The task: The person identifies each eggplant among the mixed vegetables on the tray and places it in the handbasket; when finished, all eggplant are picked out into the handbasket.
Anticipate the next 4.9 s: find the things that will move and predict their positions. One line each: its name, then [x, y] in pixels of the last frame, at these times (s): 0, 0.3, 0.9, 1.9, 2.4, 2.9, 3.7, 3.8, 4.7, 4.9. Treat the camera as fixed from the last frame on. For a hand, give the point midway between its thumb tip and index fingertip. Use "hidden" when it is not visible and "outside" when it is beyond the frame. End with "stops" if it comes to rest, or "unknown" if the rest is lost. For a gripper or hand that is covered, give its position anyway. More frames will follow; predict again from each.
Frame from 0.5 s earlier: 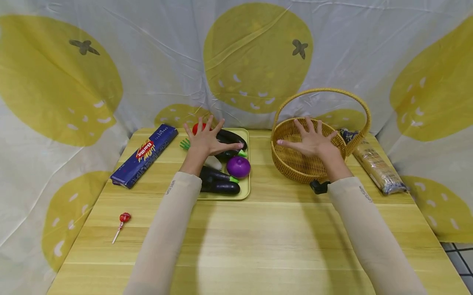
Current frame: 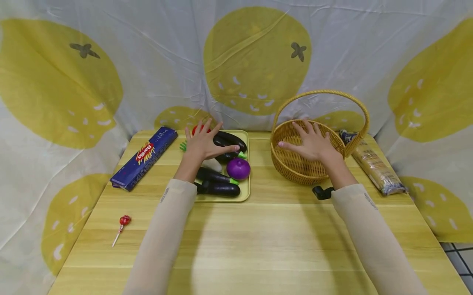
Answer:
dark purple eggplant with green stem: [220, 190] [220, 190] [220, 190] [220, 190] [220, 190] [215, 189] [217, 186] [219, 184] [272, 156] [287, 150]
left hand: [224, 133] [219, 135] [204, 145] [185, 162] [185, 166] stops
right hand: [283, 132] [282, 136] [269, 153] [232, 186] [226, 189] [222, 191] [228, 188] [230, 187] [283, 159] [298, 153]

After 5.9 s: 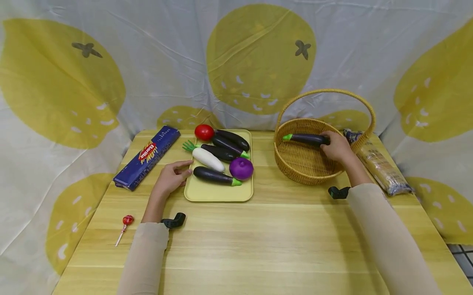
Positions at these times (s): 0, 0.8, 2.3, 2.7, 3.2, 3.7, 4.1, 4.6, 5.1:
right hand: [316, 140] [312, 139] [245, 171] [234, 177] [229, 181] [223, 184] [220, 187] [220, 187] [223, 184]

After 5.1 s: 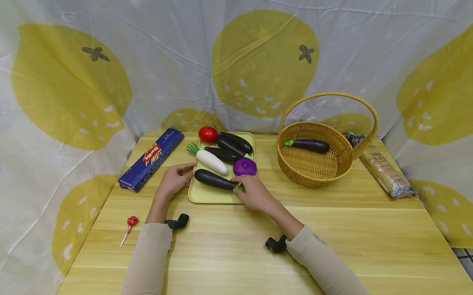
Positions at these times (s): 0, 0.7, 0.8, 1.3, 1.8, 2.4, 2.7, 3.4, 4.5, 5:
dark purple eggplant with green stem: [215, 180] [236, 167] [242, 166] [272, 154] [297, 150] [305, 148] stops
right hand: [227, 185] [249, 172] [254, 170] [284, 160] [310, 155] [318, 153] [316, 152] [314, 150] [263, 156] [248, 150]

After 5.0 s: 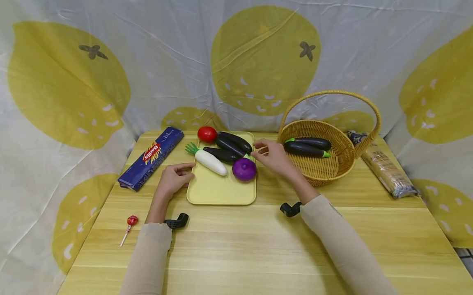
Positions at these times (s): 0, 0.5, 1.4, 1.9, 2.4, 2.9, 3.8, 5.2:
long eggplant with dull stem: [236, 140] [236, 140] [237, 140] [237, 140] [241, 138] [245, 139] [289, 146] [312, 157]
right hand: [248, 150] [246, 146] [239, 143] [240, 144] [244, 142] [252, 142] [299, 148] [320, 156]

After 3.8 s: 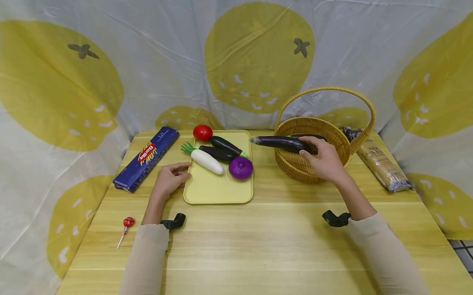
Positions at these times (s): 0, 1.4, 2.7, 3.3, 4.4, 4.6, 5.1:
long eggplant with dull stem: [285, 143] [307, 154] [299, 157] stops
right hand: [295, 145] [316, 153] [284, 148] [251, 148] [233, 146] [230, 147] [229, 147]

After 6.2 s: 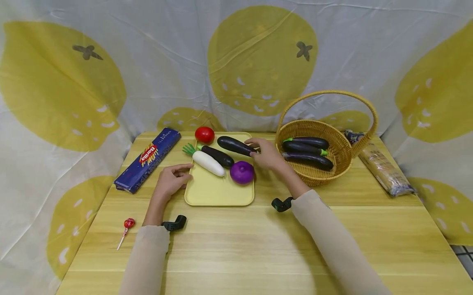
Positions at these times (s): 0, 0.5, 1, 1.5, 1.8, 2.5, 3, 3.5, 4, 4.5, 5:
dark purple eggplant with green stem: [236, 146] [251, 146] [278, 148] [303, 152] [304, 158] [304, 167] stops
right hand: [243, 148] [258, 147] [285, 151] [310, 156] [313, 161] [306, 161] [294, 153] [267, 153] [243, 155] [228, 155] [222, 155]

